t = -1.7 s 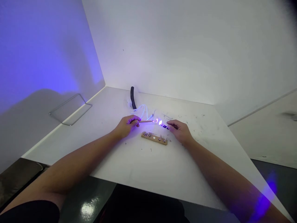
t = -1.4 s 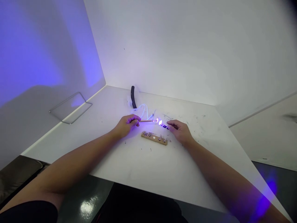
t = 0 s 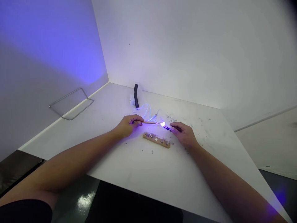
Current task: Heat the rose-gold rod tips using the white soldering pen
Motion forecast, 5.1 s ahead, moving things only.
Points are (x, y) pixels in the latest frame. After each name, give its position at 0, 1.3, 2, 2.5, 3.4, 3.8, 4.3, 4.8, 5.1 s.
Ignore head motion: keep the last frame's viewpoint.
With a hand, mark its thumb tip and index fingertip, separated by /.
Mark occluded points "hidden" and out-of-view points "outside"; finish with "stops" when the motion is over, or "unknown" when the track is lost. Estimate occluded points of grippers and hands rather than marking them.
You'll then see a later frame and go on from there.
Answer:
left hand: (141, 123)/(143, 122) (141, 123)/(143, 122) (141, 123)/(143, 122) (141, 123)/(143, 122) (141, 117)/(141, 122) (141, 115)/(141, 119) stops

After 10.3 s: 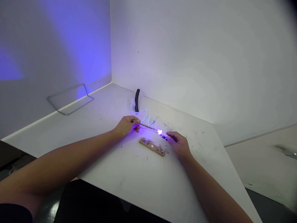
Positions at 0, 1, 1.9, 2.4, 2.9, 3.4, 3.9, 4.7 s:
small metal rod tip: (157, 131) (157, 129) (160, 134) (161, 134) (162, 134) (163, 133) (155, 144) (151, 144)
left hand: (141, 122)/(139, 124) (139, 117)/(137, 123) (142, 120)/(139, 126) (143, 122)/(140, 128) (143, 123)/(140, 129) (142, 121)/(139, 126) (137, 115)/(135, 121) (137, 115)/(135, 121)
right hand: (167, 137)/(166, 133) (169, 134)/(170, 131) (160, 135)/(163, 128) (160, 135)/(163, 128) (162, 134)/(164, 129) (165, 133)/(167, 128) (157, 142)/(155, 133) (155, 144)/(149, 133)

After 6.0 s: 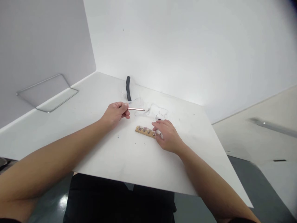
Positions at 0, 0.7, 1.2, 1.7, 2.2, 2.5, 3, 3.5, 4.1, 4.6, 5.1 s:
rose-gold rod handle: (133, 109) (132, 109) (134, 124) (132, 161) (132, 162) (130, 164) (137, 159) (147, 125) (152, 131) (143, 115) (137, 112)
small metal rod tip: hidden hidden (156, 131) (157, 132) (157, 132) (158, 131) (165, 127) (184, 132) (177, 131) (160, 112) (151, 110)
left hand: (129, 104)/(128, 110) (130, 105)/(128, 110) (134, 118)/(133, 119) (137, 148)/(150, 141) (140, 149)/(154, 134) (139, 150)/(153, 133) (144, 147)/(151, 139) (142, 125)/(143, 121) (148, 135)/(149, 134) (140, 118)/(138, 116) (135, 113)/(133, 113)
right hand: (158, 135)/(152, 125) (157, 134)/(153, 125) (156, 134)/(154, 125) (156, 135)/(153, 125) (156, 135)/(153, 125) (156, 134)/(153, 124) (161, 129)/(162, 122) (180, 132)/(182, 129) (176, 133)/(179, 131) (176, 127)/(178, 120) (165, 121)/(165, 117)

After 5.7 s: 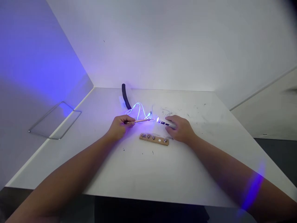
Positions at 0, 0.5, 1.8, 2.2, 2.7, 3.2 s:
right hand: (168, 126)/(165, 119) (168, 129)/(164, 120) (173, 121)/(166, 115) (171, 122)/(165, 116) stops

